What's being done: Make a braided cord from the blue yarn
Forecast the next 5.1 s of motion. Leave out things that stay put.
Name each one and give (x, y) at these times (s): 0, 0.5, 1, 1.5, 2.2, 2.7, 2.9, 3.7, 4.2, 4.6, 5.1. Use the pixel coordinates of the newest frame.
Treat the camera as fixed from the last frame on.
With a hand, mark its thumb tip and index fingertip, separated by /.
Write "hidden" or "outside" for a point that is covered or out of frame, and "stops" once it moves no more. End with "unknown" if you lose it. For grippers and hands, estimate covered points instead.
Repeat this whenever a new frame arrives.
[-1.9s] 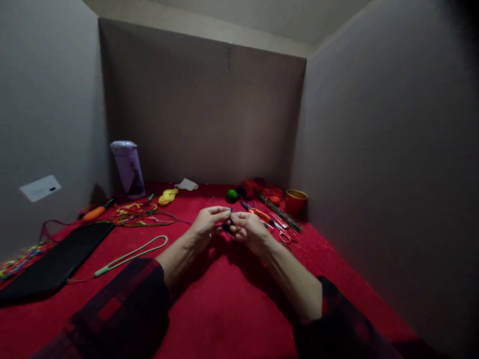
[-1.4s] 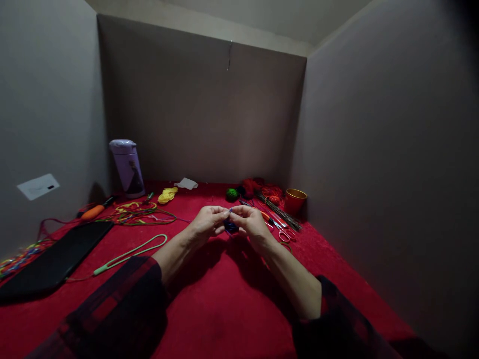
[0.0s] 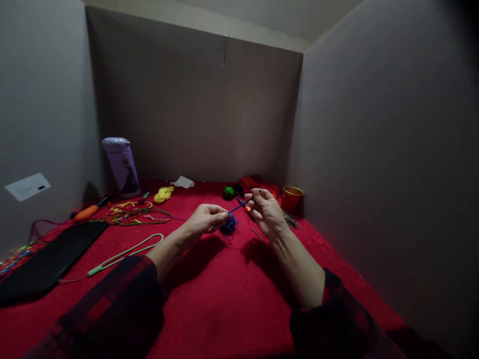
blue yarn ball: (228, 225) (221, 210) (239, 207) stops
blue yarn strands: (237, 208) (247, 195) (251, 184) (229, 229) (227, 229) (228, 231) (227, 231) (211, 219) (212, 228) (221, 245) (220, 245)
multicolored cord: (142, 215) (142, 215) (174, 213) (185, 220) (199, 229) (133, 212) (128, 214) stops
left hand: (232, 213)/(231, 218) (227, 203)/(227, 205) (222, 185)/(222, 186) (223, 187)/(225, 189) (196, 228)/(198, 217) (139, 195)/(134, 196) (192, 194)/(196, 193) (220, 199)/(221, 202) (225, 206)/(223, 212) (225, 218)/(219, 225) (227, 219)/(221, 225)
right hand: (251, 192)/(252, 193) (288, 181)/(291, 188) (308, 187)/(308, 189) (239, 198)/(242, 189) (244, 196)/(242, 206) (248, 194)/(247, 205) (243, 197)/(241, 207) (212, 235)/(219, 241) (211, 229)/(217, 236) (227, 218)/(220, 207) (228, 216)/(225, 219)

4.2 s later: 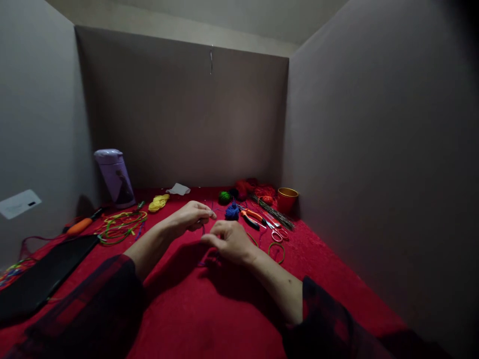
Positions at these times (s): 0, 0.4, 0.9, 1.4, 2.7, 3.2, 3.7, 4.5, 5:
blue yarn strands: (204, 235) (214, 252) (213, 253) (215, 252) (215, 245) (215, 246) (213, 249) stops
red-handled scissors: (275, 231) (275, 231) (275, 231) (275, 231) (271, 227) (255, 229) (223, 240) (217, 230) (217, 229)
left hand: (217, 213)/(215, 219) (217, 225)/(212, 232) (220, 226)/(214, 232) (217, 229)/(215, 230) (215, 220)/(213, 223) (215, 219)/(213, 222) (213, 214)/(210, 217) (214, 216)/(212, 219) (215, 216)/(212, 220)
right hand: (203, 237)/(209, 244) (220, 225)/(213, 214) (221, 222)/(218, 226) (223, 226)/(218, 227) (279, 234)/(278, 233) (252, 232)/(258, 225) (216, 242)/(224, 245) (213, 237)/(219, 240) (214, 235)/(221, 240)

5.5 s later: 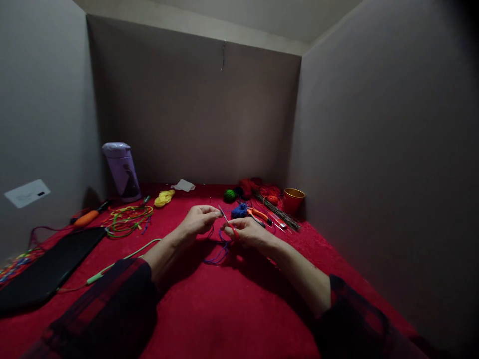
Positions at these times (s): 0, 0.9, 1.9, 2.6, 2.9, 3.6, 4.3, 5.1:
blue yarn ball: (239, 211) (239, 211) (239, 211) (239, 211) (239, 211) (239, 211) (239, 211) (223, 234)
blue yarn strands: (221, 249) (222, 244) (210, 250) (211, 251) (217, 248) (220, 247) (219, 251) (234, 211)
red-handled scissors: (228, 223) (296, 225) (299, 237) stops
left hand: (224, 214)/(219, 217) (221, 210)/(217, 212) (214, 209)/(214, 214) (219, 211)/(216, 214) (223, 213)/(219, 217) (224, 216)/(220, 220) (225, 220)/(217, 226) (227, 221)/(224, 225)
right hand: (224, 229)/(225, 236) (300, 231)/(297, 232) (218, 213)/(219, 219) (216, 219)/(217, 226) (222, 214)/(220, 214) (226, 213)/(222, 210) (220, 219)/(221, 218) (256, 192)/(260, 192)

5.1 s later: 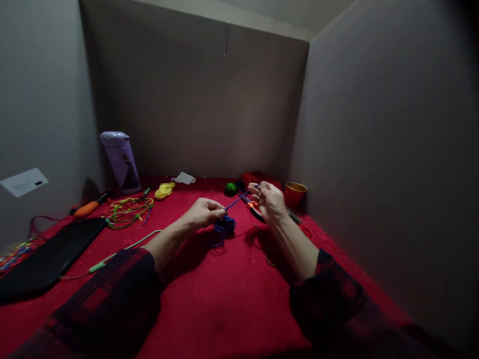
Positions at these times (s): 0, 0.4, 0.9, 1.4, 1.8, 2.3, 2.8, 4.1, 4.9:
blue yarn ball: (225, 225) (217, 219) (224, 205) (225, 210) stops
blue yarn strands: (236, 202) (240, 176) (249, 171) (245, 168) (221, 222) (225, 248) (225, 248) (196, 238) (226, 259)
left hand: (229, 212)/(226, 216) (228, 179)/(226, 182) (218, 167)/(216, 173) (208, 159)/(207, 162) (222, 162)/(217, 170) (230, 192)/(227, 196) (222, 190)/(221, 198) (208, 208)/(211, 214) (211, 216)/(211, 221)
right hand: (258, 184)/(262, 184) (272, 178)/(278, 179) (295, 180)/(302, 182) (305, 179)/(305, 181) (245, 184)/(244, 186) (241, 184)/(243, 195) (237, 191)/(238, 202) (205, 263)/(204, 264) (289, 198)/(285, 199)

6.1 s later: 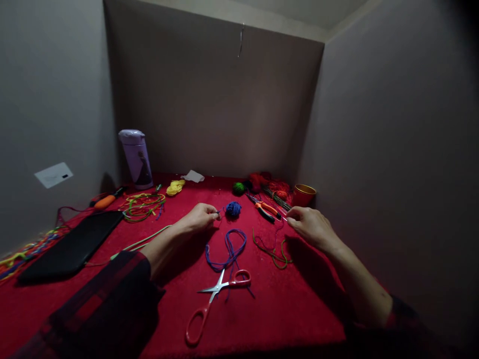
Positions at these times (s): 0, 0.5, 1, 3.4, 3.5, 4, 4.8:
blue yarn strands: (231, 255) (230, 252) (232, 257) (233, 259) (233, 257) (225, 264) (231, 266)
red-handled scissors: (218, 288) (219, 293) (216, 302) (221, 211) (221, 211) (226, 207) (232, 223)
left hand: (220, 216)/(222, 220) (219, 217)/(222, 222) (219, 218)/(221, 222) (225, 206)/(225, 213) (225, 206)/(225, 212) (228, 206)/(222, 216) (229, 213)/(226, 222)
right hand: (289, 220)/(286, 221) (245, 287)/(231, 287) (235, 304)/(233, 312) (261, 242)/(221, 253) (244, 212)/(230, 212) (232, 218)/(233, 211) (236, 233)/(239, 237)

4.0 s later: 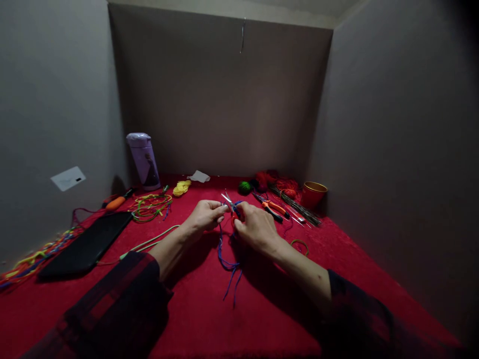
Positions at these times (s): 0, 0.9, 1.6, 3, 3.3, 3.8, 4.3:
blue yarn strands: (231, 265) (236, 267) (237, 267) (238, 267) (238, 266) (240, 259) (240, 259)
red-handled scissors: (231, 206) (238, 224) (239, 227) (240, 227) (239, 224) (266, 202) hidden
left hand: (232, 206)/(226, 215) (233, 213)/(231, 222) (233, 221)/(234, 227) (232, 220)/(233, 228) (232, 220)/(231, 227) (230, 209)/(228, 219) (226, 208)/(225, 217)
right hand: (237, 217)/(238, 211) (240, 233)/(244, 237) (240, 236)/(233, 233) (239, 236)/(233, 235) (239, 234)/(231, 229) (270, 205)/(269, 200) unknown

